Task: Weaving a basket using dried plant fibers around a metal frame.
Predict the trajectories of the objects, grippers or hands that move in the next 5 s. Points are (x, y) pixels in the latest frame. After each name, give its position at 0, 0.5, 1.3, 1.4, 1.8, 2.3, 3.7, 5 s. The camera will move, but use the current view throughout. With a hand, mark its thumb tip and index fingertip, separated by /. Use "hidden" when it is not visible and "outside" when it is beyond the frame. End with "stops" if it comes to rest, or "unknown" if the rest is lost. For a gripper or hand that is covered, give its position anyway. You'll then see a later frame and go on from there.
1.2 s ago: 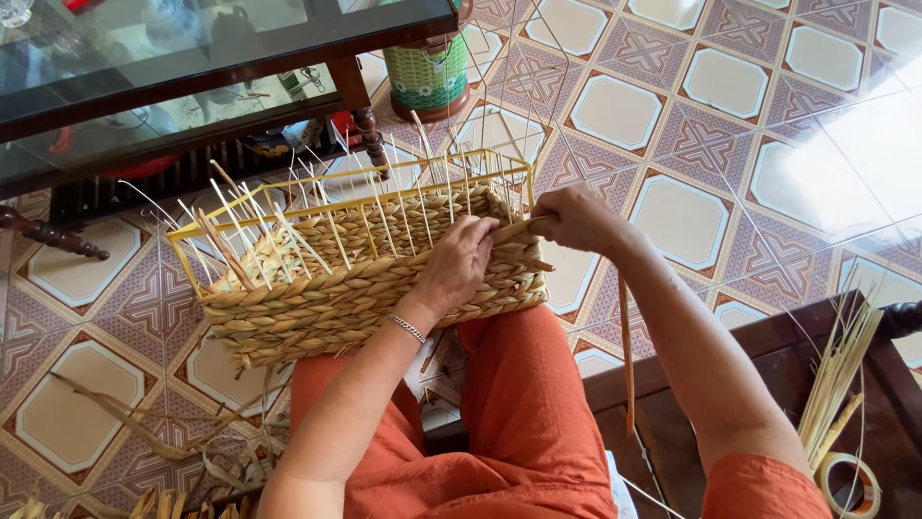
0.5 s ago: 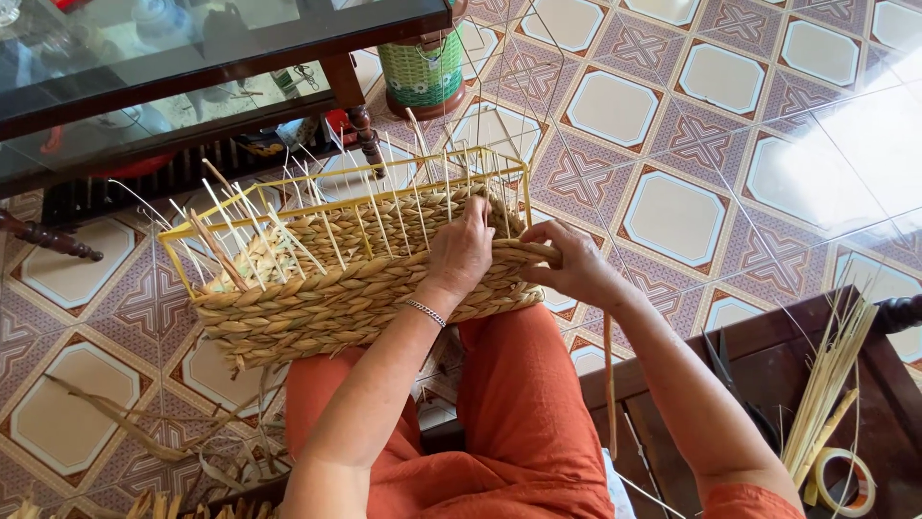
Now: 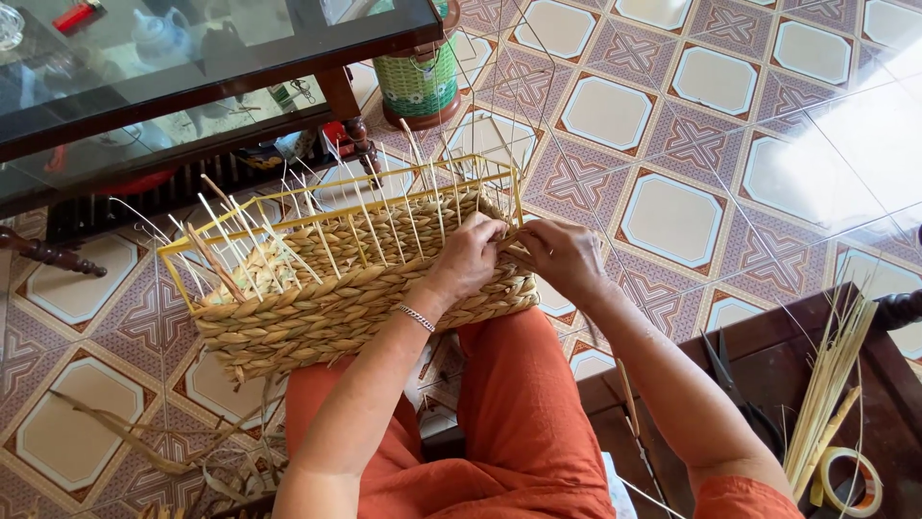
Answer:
tan dried fiber strand: (602, 343) (622, 321) (565, 326) (563, 328) (562, 336) (550, 336) (546, 329) (544, 352)
pale dried fiber strand: hidden (567, 267) hidden hidden hidden hidden (604, 351) (604, 349)
long brown dried fiber strand: hidden hidden hidden hidden hidden hidden (694, 298) (577, 281)
left hand: (497, 245)/(504, 232) (517, 245)/(502, 242) (496, 240)/(486, 236) (499, 236)/(490, 231) (442, 309)/(441, 301) outside (482, 280)/(477, 264) (496, 257)/(489, 246)
right hand: (513, 247)/(521, 235) (516, 235)/(526, 237) (515, 240)/(521, 244) (517, 245)/(520, 249) (532, 259)/(536, 267) (530, 261)/(536, 271) (792, 186)/(795, 187) (560, 282)/(559, 260)

